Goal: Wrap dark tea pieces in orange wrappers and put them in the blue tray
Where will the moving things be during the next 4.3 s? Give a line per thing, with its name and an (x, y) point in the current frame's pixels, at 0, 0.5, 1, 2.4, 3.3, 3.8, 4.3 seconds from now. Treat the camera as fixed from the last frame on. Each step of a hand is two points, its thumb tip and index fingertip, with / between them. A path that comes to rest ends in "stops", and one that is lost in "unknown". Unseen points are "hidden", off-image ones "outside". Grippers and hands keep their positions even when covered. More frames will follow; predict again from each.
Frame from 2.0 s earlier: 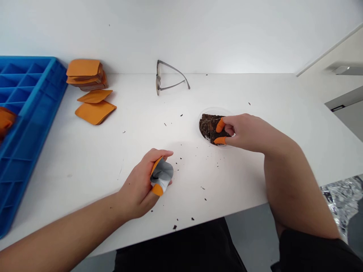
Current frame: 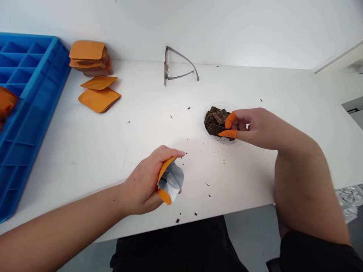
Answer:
orange foil-lined wrapper: (170, 180) (171, 185) (172, 172) (175, 174) (170, 173) (172, 176) (166, 177)
dark square tea piece: (216, 130) (216, 129) hidden (185, 170) (178, 168) (175, 169) (172, 169)
left hand: (174, 181)/(187, 155) (180, 187)/(189, 159) (175, 179)/(185, 151) (180, 181)/(186, 150) (183, 182)/(184, 150) (179, 187)/(184, 151) (175, 186)/(189, 162)

